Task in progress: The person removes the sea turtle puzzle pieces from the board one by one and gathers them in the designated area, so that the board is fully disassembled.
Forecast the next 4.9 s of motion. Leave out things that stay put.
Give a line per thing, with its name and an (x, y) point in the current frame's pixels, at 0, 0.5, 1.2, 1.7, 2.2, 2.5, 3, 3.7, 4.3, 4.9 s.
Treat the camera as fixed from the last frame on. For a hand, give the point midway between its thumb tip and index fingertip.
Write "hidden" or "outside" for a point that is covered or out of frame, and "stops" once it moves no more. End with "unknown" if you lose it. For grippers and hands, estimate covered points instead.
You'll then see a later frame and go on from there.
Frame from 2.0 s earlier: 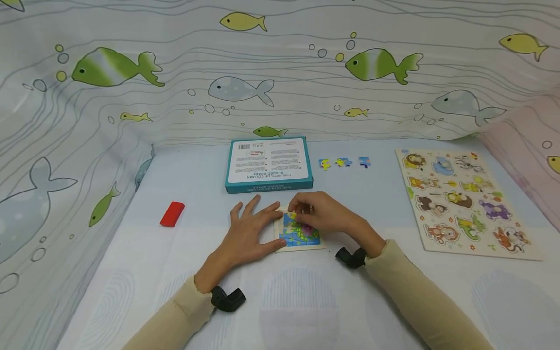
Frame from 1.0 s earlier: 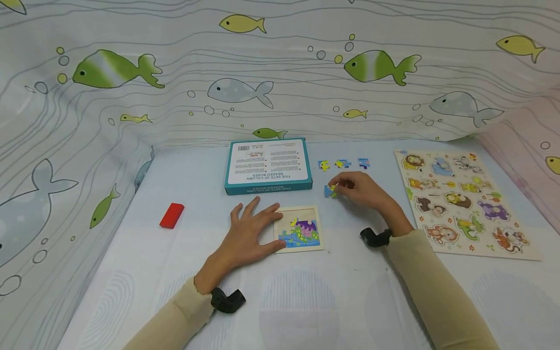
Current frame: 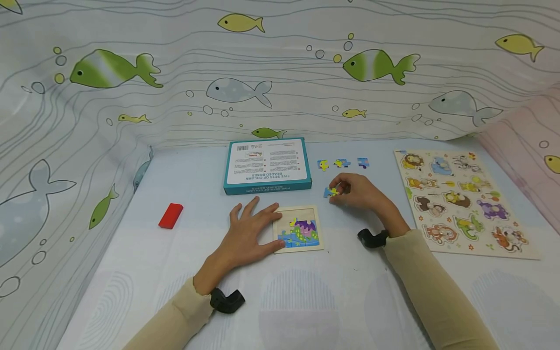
blue and yellow puzzle piece: (331, 193) (329, 189) (325, 182) stops
left hand: (278, 229) (278, 230) (278, 230) (278, 230) (278, 230) (278, 230) (280, 232) (279, 236) (279, 243) (279, 243)
right hand: (326, 196) (325, 190) (321, 183) (316, 179) (313, 183) (310, 202) (297, 221) (291, 227) stops

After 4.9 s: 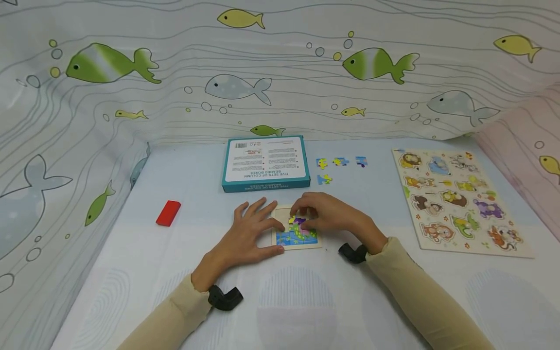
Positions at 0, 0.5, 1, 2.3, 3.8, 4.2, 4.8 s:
green, yellow and purple puzzle piece: (295, 224) (294, 222) (294, 214) (342, 184) (343, 178) stops
right hand: (291, 223) (288, 223) (289, 214) (340, 178) (341, 180) (340, 179) (340, 174)

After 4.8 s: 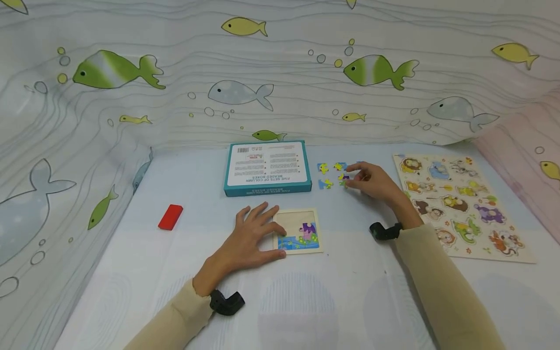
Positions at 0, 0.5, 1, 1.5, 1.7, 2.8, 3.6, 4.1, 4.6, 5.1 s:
purple and blue puzzle piece: (308, 228) (308, 228) (308, 228) (308, 227) (308, 227) (307, 226) (327, 200) (350, 185) (360, 183) (366, 182)
right hand: (342, 178) (319, 205) (300, 230) (300, 232) (302, 232) (302, 230) (323, 204) (346, 187) (357, 184) (361, 184)

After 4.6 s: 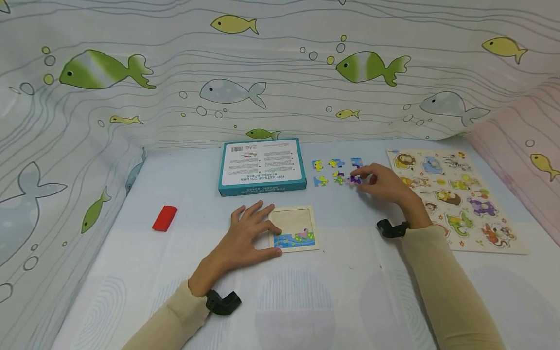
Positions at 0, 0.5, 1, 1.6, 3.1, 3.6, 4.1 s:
right hand: (351, 181) (356, 181) (357, 178) (357, 177) (286, 232) (280, 236) (276, 235)

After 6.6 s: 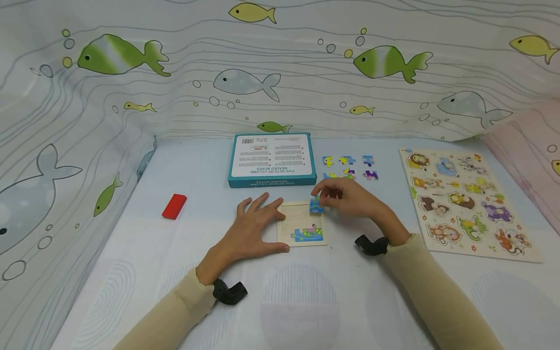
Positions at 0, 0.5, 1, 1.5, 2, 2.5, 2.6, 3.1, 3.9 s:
blue corner puzzle piece: (316, 206) (332, 198) stops
right hand: (311, 201) (329, 193) (327, 194) (324, 201) (324, 200) (325, 197) (325, 198) (317, 201) (298, 231)

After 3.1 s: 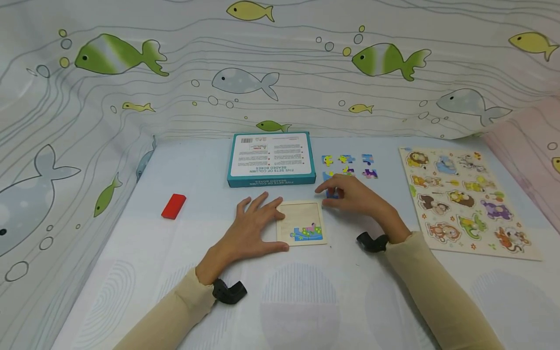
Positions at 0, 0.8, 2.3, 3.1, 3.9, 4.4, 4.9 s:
blue and green puzzle piece: (301, 234) (301, 234) (301, 234) (299, 236) (299, 236) (297, 235) (308, 218)
right hand: (316, 200) (297, 230) (296, 233) (293, 235) (293, 240) (292, 238) (302, 216)

